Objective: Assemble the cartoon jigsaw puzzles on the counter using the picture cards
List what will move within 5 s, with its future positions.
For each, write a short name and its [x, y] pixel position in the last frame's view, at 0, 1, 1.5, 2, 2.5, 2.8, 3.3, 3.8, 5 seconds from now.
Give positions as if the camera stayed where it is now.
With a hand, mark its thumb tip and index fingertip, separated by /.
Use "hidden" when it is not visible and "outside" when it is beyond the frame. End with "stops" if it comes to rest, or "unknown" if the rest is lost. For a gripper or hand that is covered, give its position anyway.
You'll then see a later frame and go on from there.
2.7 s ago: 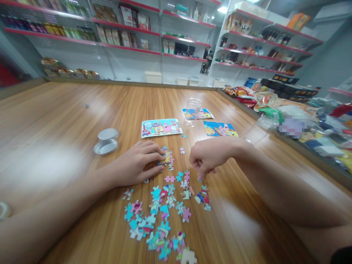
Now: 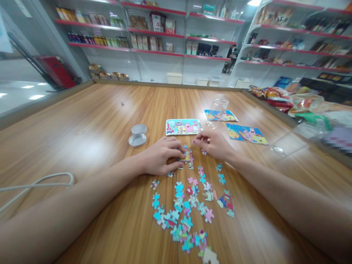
dark pink puzzle piece with red patch: [195, 142] [196, 150] stops
pale pink and blue puzzle piece: [204, 152] [204, 150] [197, 144] stops
left hand: [182, 165]/[187, 160] [181, 165]/[183, 161] [181, 164]/[180, 161] [185, 171]/[197, 159] [186, 172]/[197, 160] [186, 172]/[197, 160] [186, 172]/[197, 160] [186, 170]/[197, 156] [187, 169]/[198, 157]
right hand: [195, 140]/[195, 143] [205, 156]/[204, 148] [195, 141]/[196, 141] [194, 142]/[196, 143] [195, 143]/[196, 144] [196, 146]/[196, 144] [195, 146]/[196, 145] [199, 142]/[196, 141] [198, 145]/[195, 145]

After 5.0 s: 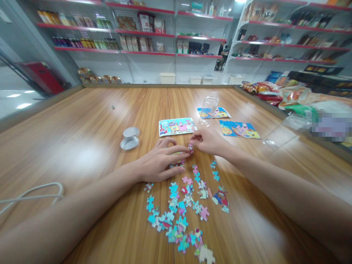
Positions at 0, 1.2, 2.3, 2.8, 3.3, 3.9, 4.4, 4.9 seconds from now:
pink puzzle piece: [187, 180] [187, 180] [187, 180] [187, 180] [187, 180] [187, 180] [191, 178] [185, 156]
left hand: [182, 169]/[192, 156] [180, 161]/[183, 154] [179, 160]/[182, 155] [180, 159]/[183, 154] [180, 160]/[185, 152] [179, 160]/[184, 155] stops
right hand: [192, 143]/[190, 145] [186, 153]/[183, 147] [186, 153]/[191, 158] [185, 154]/[190, 159] [189, 147]/[183, 144] [190, 157]/[186, 156] [193, 181]/[192, 181] [186, 155]/[185, 154]

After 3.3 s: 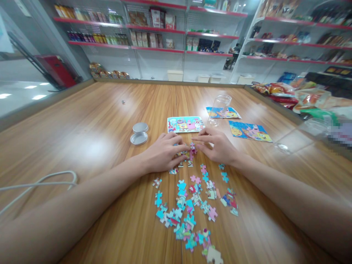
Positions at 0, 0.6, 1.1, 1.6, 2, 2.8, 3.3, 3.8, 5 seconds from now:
pink puzzle piece: [195, 179] [195, 179] [198, 177] [193, 155] [192, 156] stops
pink puzzle piece with blue tip: [203, 168] [203, 168] [203, 168] [203, 168] [203, 168] [202, 168] [204, 162] [205, 160] [199, 156]
left hand: [187, 158]/[192, 151] [186, 158]/[191, 153] [185, 158]/[190, 154] [185, 158]/[190, 153] [185, 158]/[191, 153] [185, 158]/[192, 153] [186, 161]/[195, 157] [186, 161]/[195, 157] [187, 161]/[190, 158]
right hand: [197, 145]/[191, 142] [198, 156]/[194, 154] [200, 180]/[199, 180] [193, 154]/[192, 153] [195, 158]/[193, 158] [201, 171]/[206, 168] [205, 149]/[202, 154] [205, 159]/[206, 157] [198, 154]/[198, 155]

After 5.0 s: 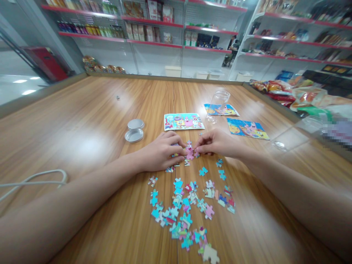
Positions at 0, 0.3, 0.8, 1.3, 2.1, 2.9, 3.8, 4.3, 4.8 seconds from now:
pink puzzle piece with blue tip: [197, 153] [197, 150] [195, 146] [192, 145] [198, 146] [196, 144] [195, 151] stops
right hand: [196, 151]/[195, 153] [196, 148]/[191, 149] [193, 143]/[193, 144] [187, 141]/[186, 142] [198, 140]/[197, 143] [199, 142]/[194, 144] [194, 152]/[201, 156] [194, 152]/[194, 152] [197, 151]/[195, 153]

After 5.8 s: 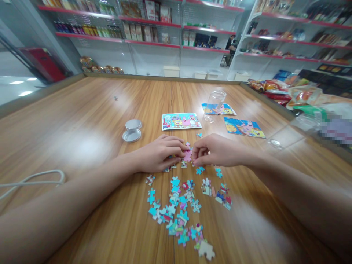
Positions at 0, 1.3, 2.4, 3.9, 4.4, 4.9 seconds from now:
plain pink puzzle piece: [194, 162] [192, 154] [192, 155] [189, 159] [190, 160] [189, 162]
right hand: [196, 164]/[195, 163] [196, 156]/[196, 154] [194, 157]/[198, 155] [192, 158]/[190, 162] [192, 160]/[193, 163] [193, 163]/[188, 165]

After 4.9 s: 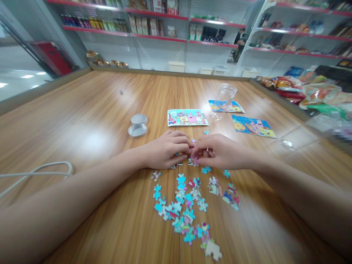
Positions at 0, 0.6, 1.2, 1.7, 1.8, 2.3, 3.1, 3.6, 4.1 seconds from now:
plain pink puzzle piece: [195, 160] [196, 153] [203, 155] [201, 156] [204, 156] [201, 154] [205, 149] [201, 153] [198, 150]
right hand: [199, 161]/[194, 162] [197, 153]/[196, 155] [202, 155]/[201, 154] [200, 156]/[199, 154] [202, 157]/[199, 153] [199, 153]/[202, 148] [203, 146]/[198, 149] [202, 150]/[198, 153] [199, 151]/[199, 152]

